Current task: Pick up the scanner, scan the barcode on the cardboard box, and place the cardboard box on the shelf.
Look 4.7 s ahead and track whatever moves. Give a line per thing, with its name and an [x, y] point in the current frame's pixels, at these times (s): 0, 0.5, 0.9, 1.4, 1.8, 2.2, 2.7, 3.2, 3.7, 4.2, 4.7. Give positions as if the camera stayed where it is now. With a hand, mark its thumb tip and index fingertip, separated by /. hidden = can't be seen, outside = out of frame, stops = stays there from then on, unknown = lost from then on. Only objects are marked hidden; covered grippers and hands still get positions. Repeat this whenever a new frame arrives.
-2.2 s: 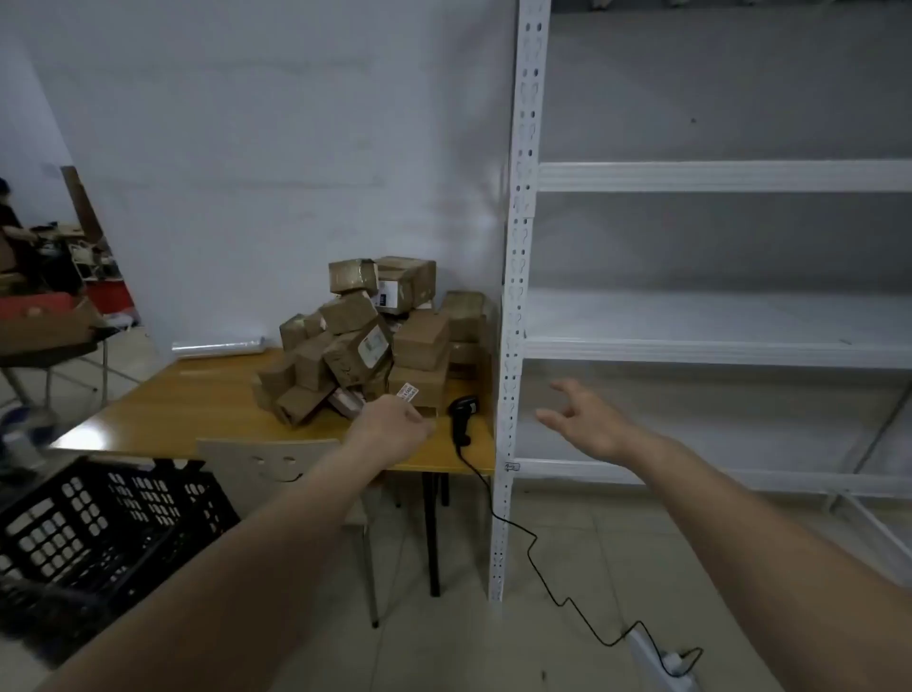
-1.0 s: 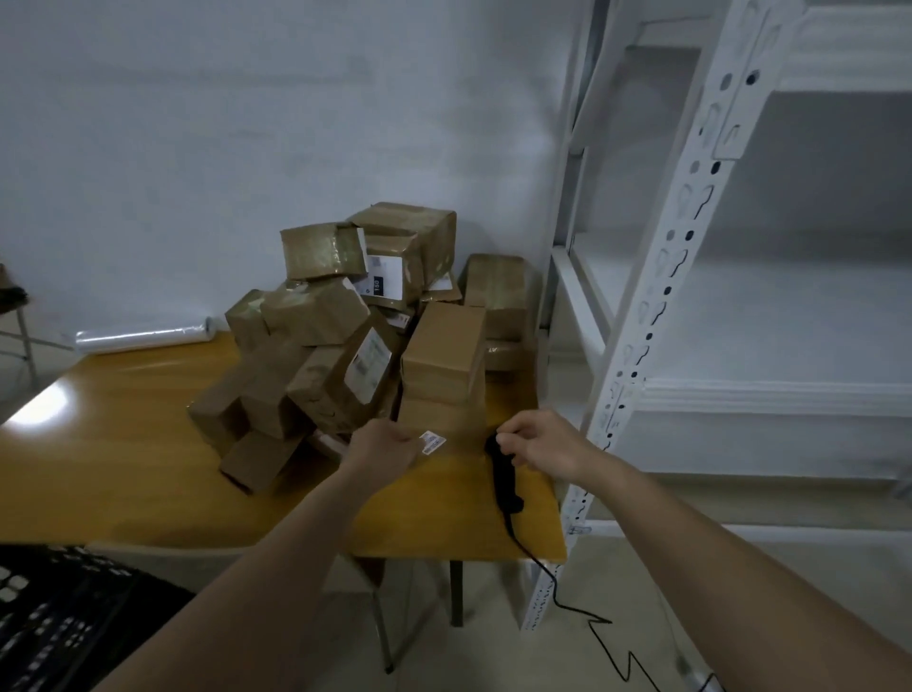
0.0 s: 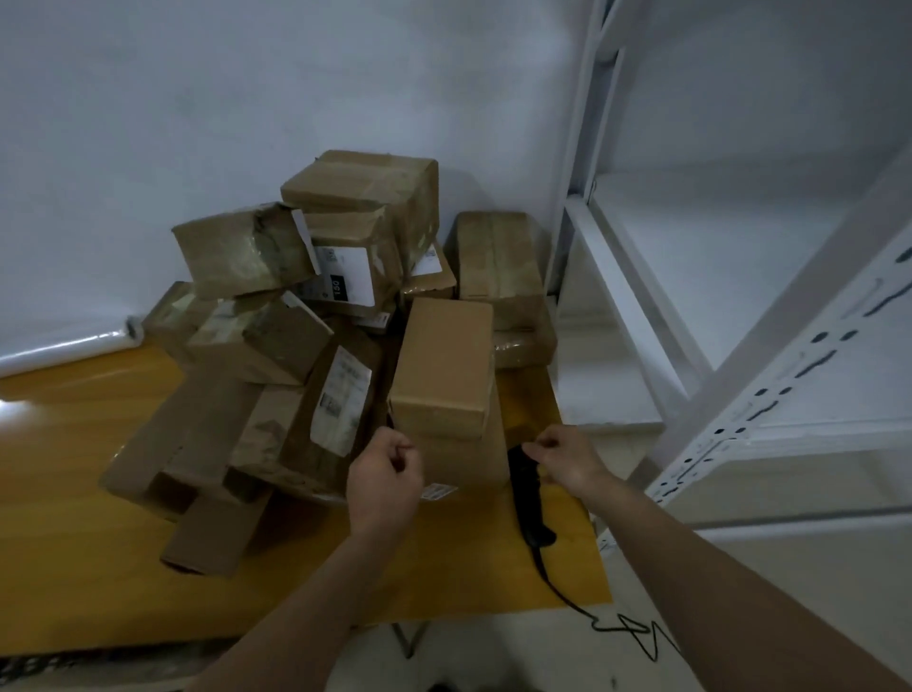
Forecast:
black handheld barcode scanner: [527, 494] [527, 484] [524, 488] [538, 439] [553, 402] [572, 412] [574, 413] [561, 435] [568, 431] [554, 442] [575, 441]
left hand: [406, 450]/[412, 456] [430, 465]/[436, 476] [430, 466]/[436, 474] [429, 425]/[431, 426] [470, 398]/[396, 363] [504, 407]/[401, 353] [489, 401]/[406, 356] [452, 405]/[371, 372] [452, 407]/[378, 376] [444, 407]/[381, 388] [444, 407]/[390, 394]
right hand: [524, 442]/[528, 451] [529, 505]/[534, 504] [518, 521]/[539, 491] [523, 458]/[534, 430] [532, 422]/[536, 399] [538, 410]/[540, 402] [546, 405]/[548, 399] [529, 427]/[539, 434] [542, 427]/[545, 429] [532, 440]/[536, 438] [555, 441]/[553, 435]

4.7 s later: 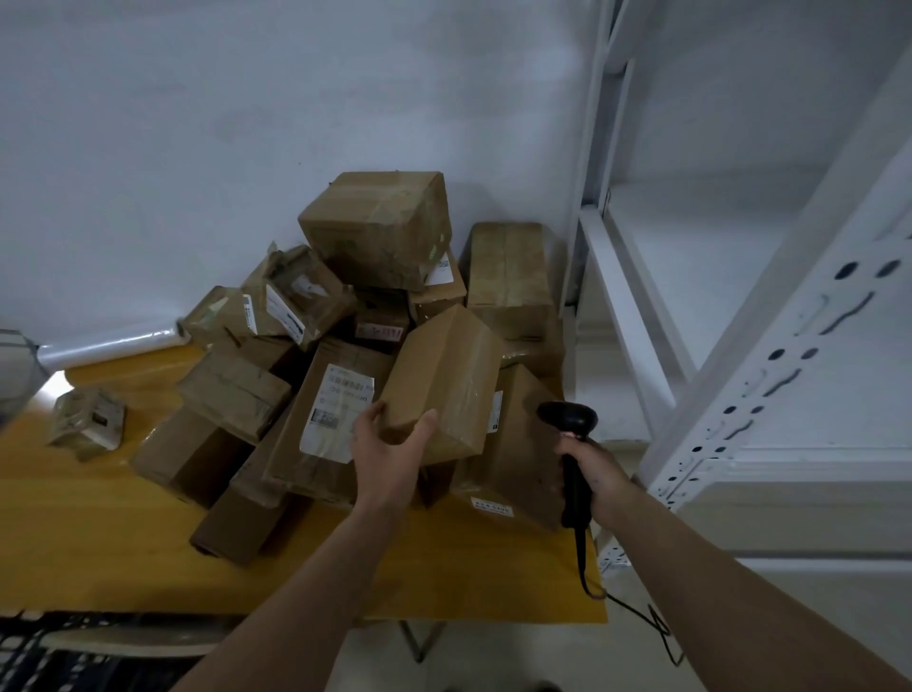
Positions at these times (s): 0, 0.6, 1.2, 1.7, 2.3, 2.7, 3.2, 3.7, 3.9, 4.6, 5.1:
black handheld barcode scanner: [573, 454] [553, 403] [518, 382] [513, 377] [526, 367] [475, 357] [461, 369] [472, 367] [511, 393] outside hidden
cardboard box with blue handwriting on its label: [442, 384] [427, 374] [429, 353] [418, 351] [428, 376] [385, 332] [378, 332] [388, 325] [419, 344] [700, 596] hidden
left hand: [431, 411]/[385, 397] [366, 403]/[423, 414] [359, 395]/[435, 395] [347, 399]/[430, 396] [414, 435]/[418, 402] [400, 394]/[378, 356] [399, 391]/[367, 355] [408, 383]/[394, 350] [426, 402]/[420, 368] [687, 674]/[591, 556] unknown
right hand: [549, 452]/[550, 446] [524, 394]/[529, 390] [489, 353]/[477, 356] [462, 362]/[468, 353] [468, 370]/[497, 344] [440, 363]/[449, 373] [419, 369]/[441, 405] [426, 375]/[434, 387] [456, 397]/[465, 409] outside unknown

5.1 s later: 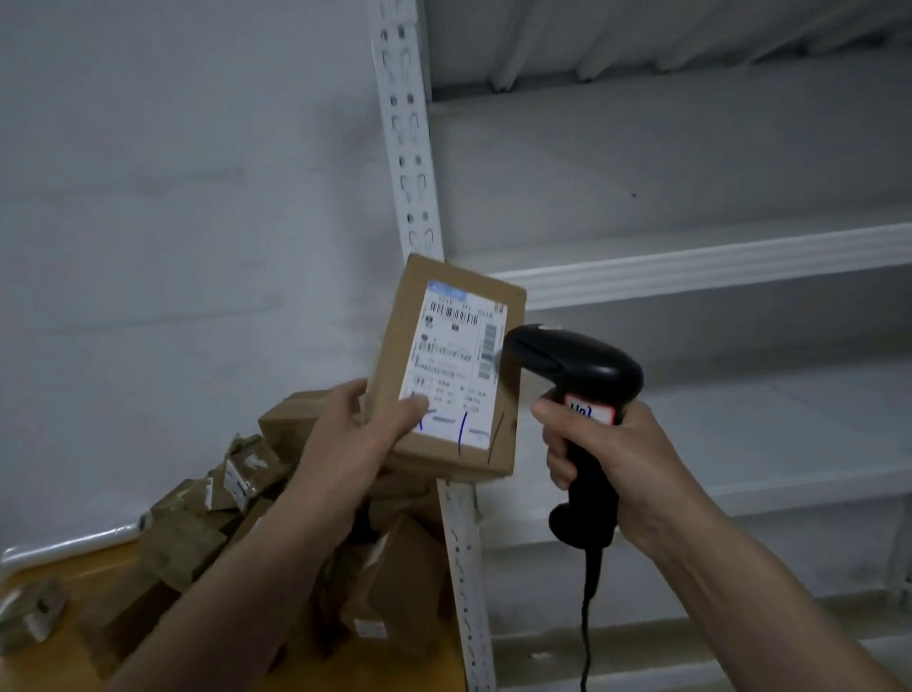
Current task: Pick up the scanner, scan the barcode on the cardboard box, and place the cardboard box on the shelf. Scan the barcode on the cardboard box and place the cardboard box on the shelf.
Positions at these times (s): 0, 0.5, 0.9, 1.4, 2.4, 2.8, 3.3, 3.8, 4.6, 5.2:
black handheld barcode scanner: [586, 408] [637, 252] [607, 235] [592, 258] [455, 454] [416, 552] [400, 559] [407, 559] [399, 604] [404, 610]
cardboard box with blue handwriting on its label: [447, 367] [506, 177] [492, 228] [477, 226] [484, 249] stops
cardboard box with 43-4-5406 sticker: [396, 585] [396, 585] [396, 585] [396, 585] [396, 585] [396, 585] [396, 585] [388, 572] [344, 627] [342, 643]
left hand: [422, 393]/[384, 375] [523, 158]/[456, 126] [536, 193]/[474, 151] [526, 216]/[468, 165] [390, 439]/[351, 404] [357, 555]/[323, 531] [365, 592]/[323, 588] [392, 596]/[350, 598] outside/[313, 627] [298, 616]/[285, 674]
right hand: [531, 414]/[538, 419] [579, 247]/[594, 253] [556, 229]/[572, 237] [548, 254]/[558, 259] [415, 456]/[425, 456] [379, 558]/[385, 557] [371, 566]/[378, 564] [381, 562]/[388, 564] [371, 607]/[384, 605] [380, 626]/[392, 615]

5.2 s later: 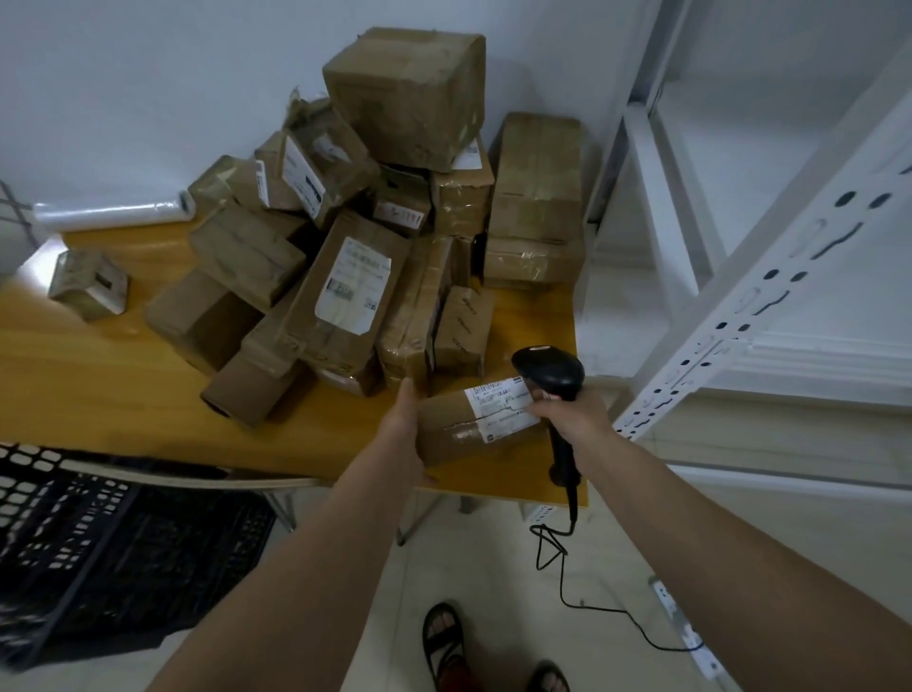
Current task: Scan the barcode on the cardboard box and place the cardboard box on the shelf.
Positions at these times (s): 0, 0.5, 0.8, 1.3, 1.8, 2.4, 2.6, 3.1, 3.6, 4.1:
black handheld barcode scanner: [556, 397] [593, 386] [601, 366] [610, 351] [608, 343] [555, 326] [550, 323] [638, 332] outside hidden
cardboard box with 43-4-5406 sticker: [477, 417] [494, 371] [490, 306] [447, 223] [430, 230] [401, 211] [404, 213] [436, 227] [899, 224] hidden
left hand: [419, 376]/[401, 420] [477, 406]/[458, 400] [468, 392]/[454, 342] [415, 339]/[380, 252] [397, 334]/[364, 250] [362, 304]/[339, 222] [364, 302]/[347, 223] [439, 322]/[335, 256] unknown
right hand: [525, 409]/[535, 395] [560, 399]/[569, 384] [569, 381]/[577, 373] [557, 348]/[576, 373] [550, 342]/[572, 374] [504, 331]/[515, 336] [500, 327]/[512, 340] [577, 332]/[583, 344] outside unknown

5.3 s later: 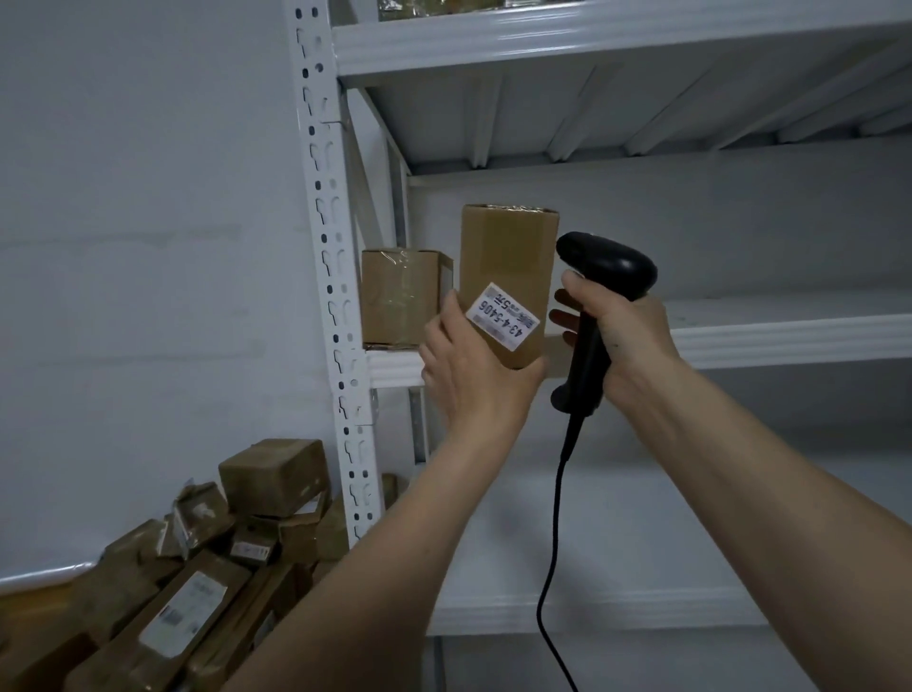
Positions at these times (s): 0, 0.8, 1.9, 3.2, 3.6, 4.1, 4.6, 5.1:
black handheld barcode scanner: [597, 305] [527, 307] [362, 564] [205, 624] [214, 643] [195, 666] [217, 629] [214, 623]
cardboard box with 43-4-5406 sticker: [506, 282] [472, 274] [493, 286] stops
taped cardboard box with large white label: [168, 628] [168, 628] [168, 628] [198, 633] [208, 640] [213, 642] [195, 618] [217, 607]
left hand: [545, 355]/[450, 292] [448, 295]/[442, 280] [310, 575]/[307, 579] [146, 644]/[120, 650] [159, 641]/[128, 658] [164, 637]/[115, 674] [134, 617]/[133, 651] [154, 637]/[169, 662]
right hand: [560, 276]/[569, 278] [490, 282]/[502, 290] [323, 563]/[332, 560] [178, 614]/[190, 620] [176, 625]/[207, 640] [165, 646]/[183, 661] [194, 608]/[210, 620] [170, 612]/[209, 615]

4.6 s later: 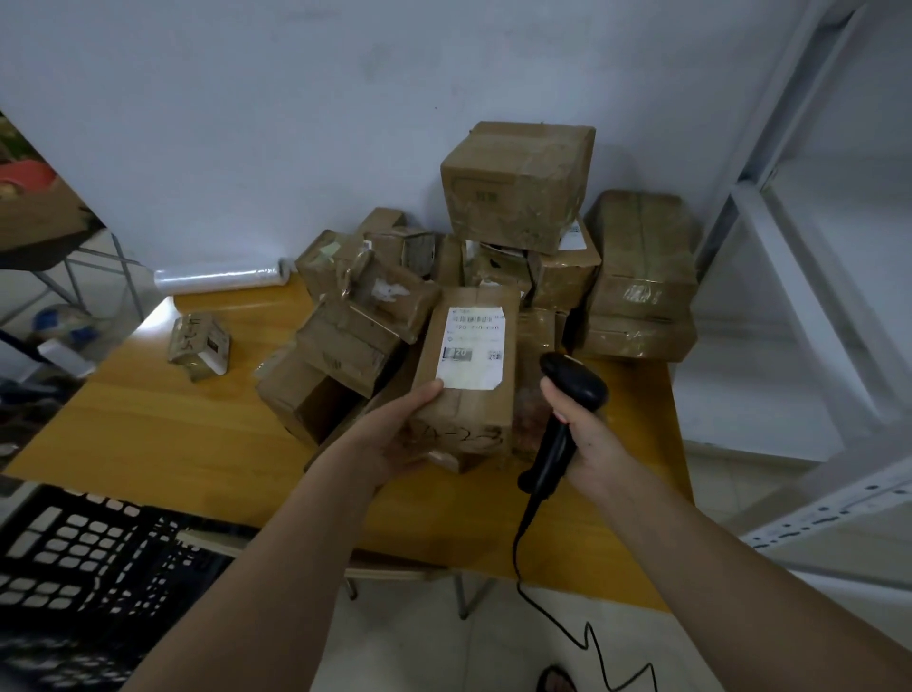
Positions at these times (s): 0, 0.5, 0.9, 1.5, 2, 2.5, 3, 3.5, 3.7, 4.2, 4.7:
black handheld barcode scanner: [561, 415] [594, 427] [624, 427] [611, 376] [607, 392] [626, 430] outside hidden hidden hidden hidden
taped cardboard box with large white label: [467, 368] [514, 376] [534, 379] [480, 323] [479, 324] [508, 353] [795, 438] hidden hidden hidden hidden
left hand: [449, 391]/[438, 413] [498, 426]/[494, 435] [523, 414]/[514, 401] [493, 373]/[454, 333] [492, 370]/[449, 331] [519, 404]/[481, 348] [687, 485]/[626, 368] outside unknown
right hand: [529, 389]/[530, 394] [544, 416]/[548, 399] [573, 417]/[576, 395] [551, 368]/[569, 375] [550, 380]/[568, 410] [566, 412]/[590, 464] outside unknown

